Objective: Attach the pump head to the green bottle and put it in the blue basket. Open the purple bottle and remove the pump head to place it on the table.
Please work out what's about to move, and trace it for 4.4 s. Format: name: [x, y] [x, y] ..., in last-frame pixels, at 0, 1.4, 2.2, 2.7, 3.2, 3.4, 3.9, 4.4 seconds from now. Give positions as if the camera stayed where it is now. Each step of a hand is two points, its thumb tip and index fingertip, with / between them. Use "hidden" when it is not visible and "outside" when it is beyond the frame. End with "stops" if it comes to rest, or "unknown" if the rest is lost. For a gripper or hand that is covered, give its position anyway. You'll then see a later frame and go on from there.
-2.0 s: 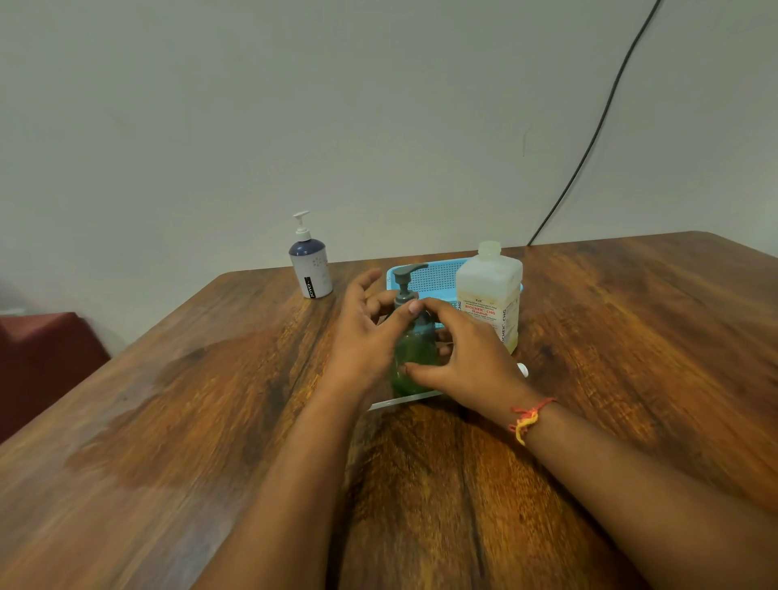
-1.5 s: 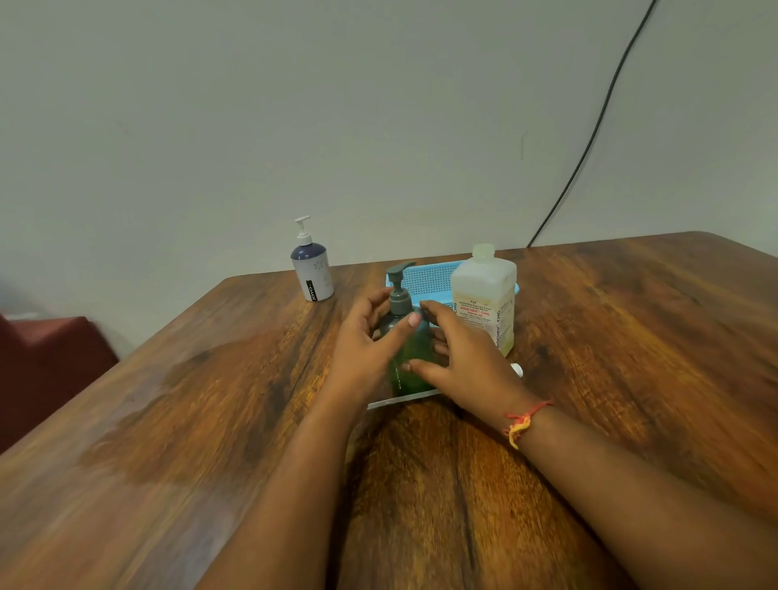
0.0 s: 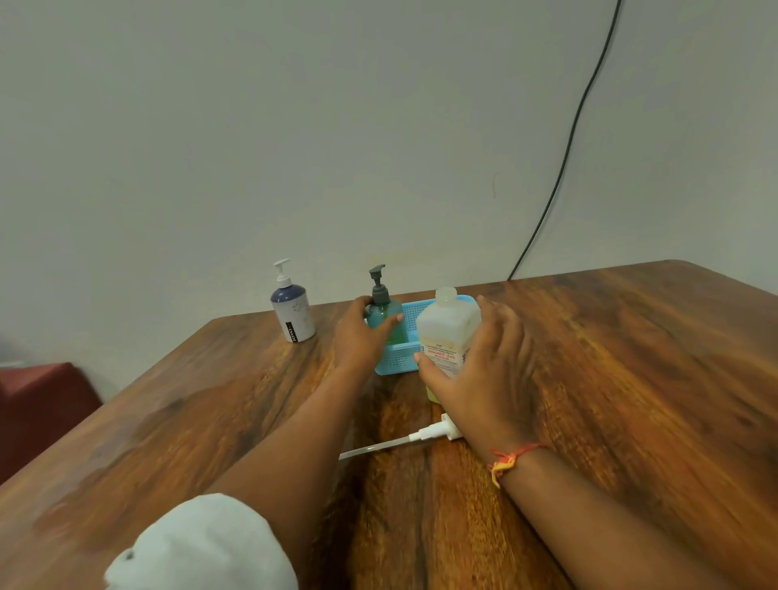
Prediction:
purple bottle with floral label: [293, 314] [293, 312] [357, 357] [377, 377] [370, 378] [374, 376] [371, 384] [372, 383]
small white pump head: [282, 275] [282, 275] [324, 287] [347, 311] [338, 315] [344, 315] [334, 324] [334, 322]
left hand: [400, 313]/[378, 299] [308, 312]/[284, 311] [362, 372]/[350, 323] [354, 323]/[374, 314] [351, 324]/[365, 319] [360, 327]/[361, 324] stops
right hand: [418, 358]/[480, 302] [333, 439]/[339, 380] [345, 409]/[396, 320] [358, 403]/[380, 344] [345, 409]/[376, 343] [349, 407]/[383, 338] [344, 413]/[382, 345] [348, 412]/[384, 345]

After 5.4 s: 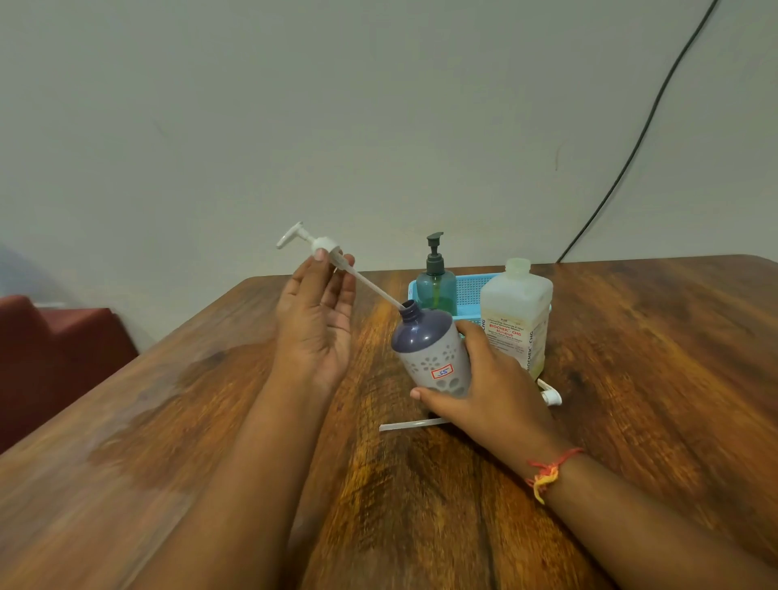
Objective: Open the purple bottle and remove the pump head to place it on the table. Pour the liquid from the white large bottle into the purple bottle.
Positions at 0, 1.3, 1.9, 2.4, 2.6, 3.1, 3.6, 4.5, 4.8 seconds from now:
small white pump head: [325, 247] [389, 364] [333, 406] stops
large white bottle: [515, 319] [515, 319] [515, 319] [515, 319] [515, 326] [508, 317] [515, 297] [534, 286] [535, 283]
left hand: [324, 256]/[325, 250] [391, 344]/[379, 328] [451, 346]/[430, 306] [444, 342]/[426, 302] [446, 341]/[426, 302] [458, 356]/[431, 302] [461, 359]/[437, 304] stops
right hand: [411, 391]/[444, 325] [417, 393]/[458, 322] [432, 359]/[482, 293] [497, 328]/[555, 283] [498, 338]/[540, 289] [490, 337]/[524, 280] [514, 329]/[530, 260] [539, 312]/[528, 247] [543, 306]/[525, 242]

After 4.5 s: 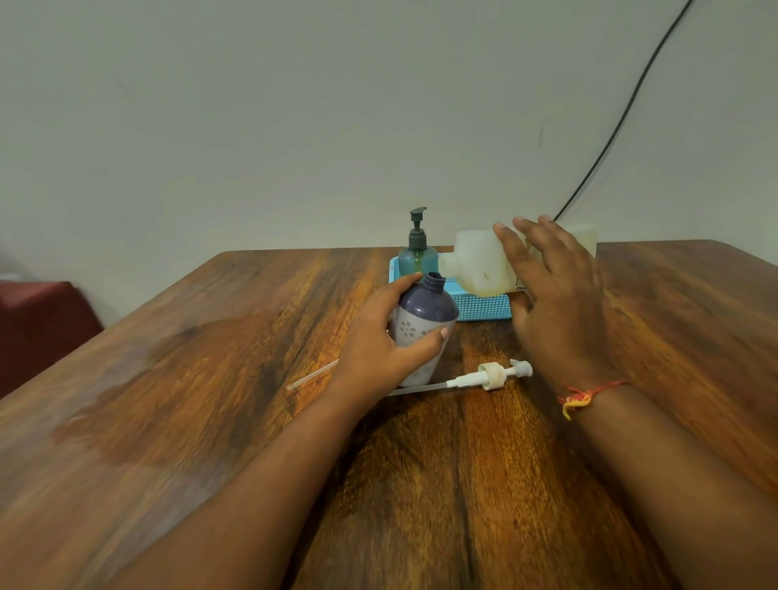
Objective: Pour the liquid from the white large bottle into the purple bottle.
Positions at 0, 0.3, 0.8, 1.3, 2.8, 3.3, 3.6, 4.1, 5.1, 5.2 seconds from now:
large white bottle: [517, 259] [514, 257] [510, 249] [507, 246] [509, 247] [513, 247] [515, 244] [512, 242] [498, 234] [497, 233]
right hand: [519, 287]/[512, 220] [523, 281]/[509, 216] [523, 276]/[503, 212] [525, 274]/[500, 211] [533, 267]/[496, 208] [531, 265]/[494, 207] [531, 263]/[490, 206] [535, 260]/[488, 205] [527, 252]/[479, 200] [521, 251]/[478, 200]

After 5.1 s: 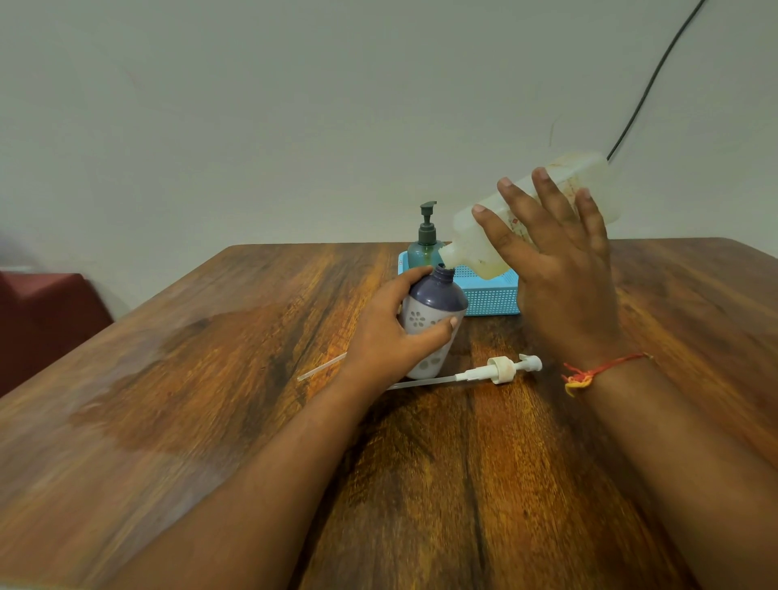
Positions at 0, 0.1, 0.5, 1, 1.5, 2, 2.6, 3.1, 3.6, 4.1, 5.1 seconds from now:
large white bottle: [531, 215] [531, 214] [532, 211] [531, 208] [530, 205] [527, 200] [522, 193] [498, 180] [482, 176] [490, 186] [510, 295]
left hand: [449, 322]/[431, 267] [450, 322]/[432, 266] [450, 323]/[432, 266] [450, 322]/[432, 268] [451, 322]/[431, 267] [452, 322]/[434, 267] [451, 323]/[433, 267] [450, 320]/[430, 265] [448, 319]/[429, 264] [446, 319]/[427, 266] [412, 276]/[412, 269]
right hand: [540, 246]/[493, 193] [535, 245]/[492, 193] [524, 240]/[489, 191] [519, 240]/[486, 192] [517, 237]/[484, 193] [522, 229]/[479, 201] [517, 217]/[473, 198] [499, 204]/[455, 196] [486, 208]/[437, 198] [503, 200]/[447, 186] [496, 306]/[542, 260]

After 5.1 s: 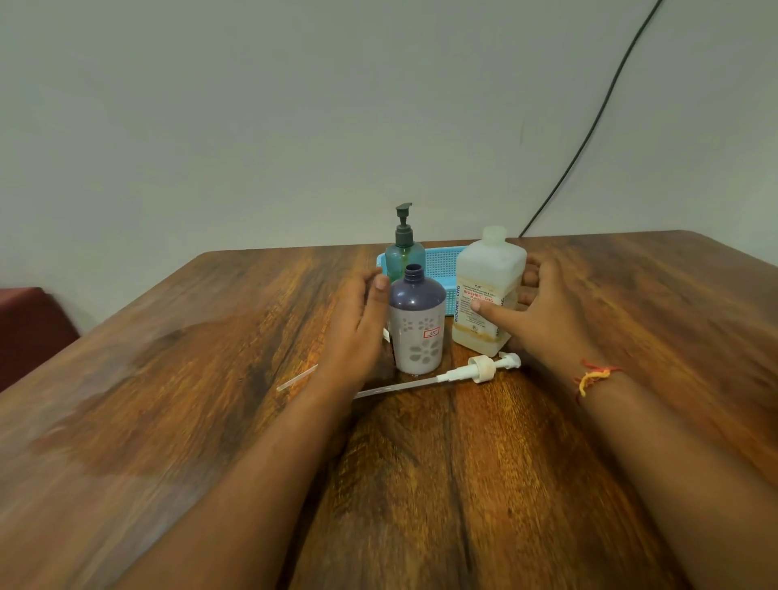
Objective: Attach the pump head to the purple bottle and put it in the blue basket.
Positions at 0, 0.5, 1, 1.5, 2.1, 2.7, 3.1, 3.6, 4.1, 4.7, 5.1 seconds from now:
small white pump head: [303, 375] [367, 335] [313, 200] [368, 153] [426, 253] [420, 253] stops
left hand: [390, 279]/[391, 272] [375, 343]/[363, 325] [318, 210]/[304, 194] [365, 169]/[355, 155] [415, 270]/[417, 247] [424, 265]/[414, 256] [443, 267]/[405, 260] [418, 268]/[424, 255] [417, 270]/[411, 253] [419, 274]/[426, 257] [419, 270]/[396, 237]
right hand: [475, 305]/[517, 258] [455, 289]/[501, 247] [409, 327]/[422, 266] [412, 329]/[424, 271] [412, 328]/[429, 268] [411, 332]/[441, 273] stops

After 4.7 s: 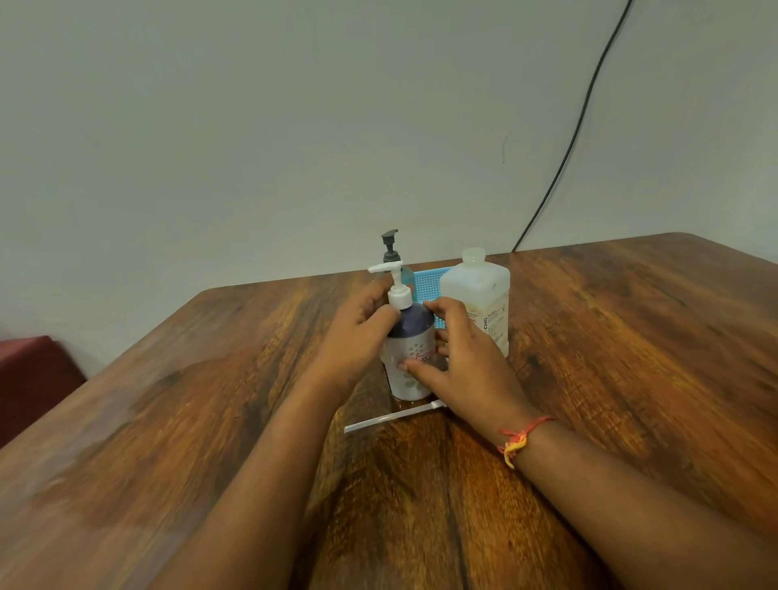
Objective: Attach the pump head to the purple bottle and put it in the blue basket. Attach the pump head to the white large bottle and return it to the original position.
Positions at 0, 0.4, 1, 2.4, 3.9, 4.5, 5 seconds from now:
purple bottle with floral label: [410, 352] [409, 352] [409, 351] [410, 349] [463, 274] [473, 278] [473, 278]
small white pump head: [399, 290] [398, 286] [399, 288] [403, 290] [459, 233] [470, 233] [470, 233]
large white bottle: [479, 302] [479, 302] [479, 302] [476, 313] [553, 287] [548, 289] [524, 305]
white pump head with cream collar: [430, 405] [430, 405] [430, 405] [430, 405] [430, 405] [474, 393] [420, 284]
left hand: [403, 302]/[409, 285] [403, 298]/[379, 267] [405, 299]/[375, 271] [430, 347]/[402, 295] [485, 271]/[448, 251] [492, 390]/[481, 362] [420, 274]/[421, 262]
right hand: [401, 360]/[426, 300] [400, 360]/[425, 302] [401, 361]/[427, 302] [465, 323]/[527, 261] [557, 264]/[604, 253] [510, 283]/[591, 257] [500, 302]/[564, 257]

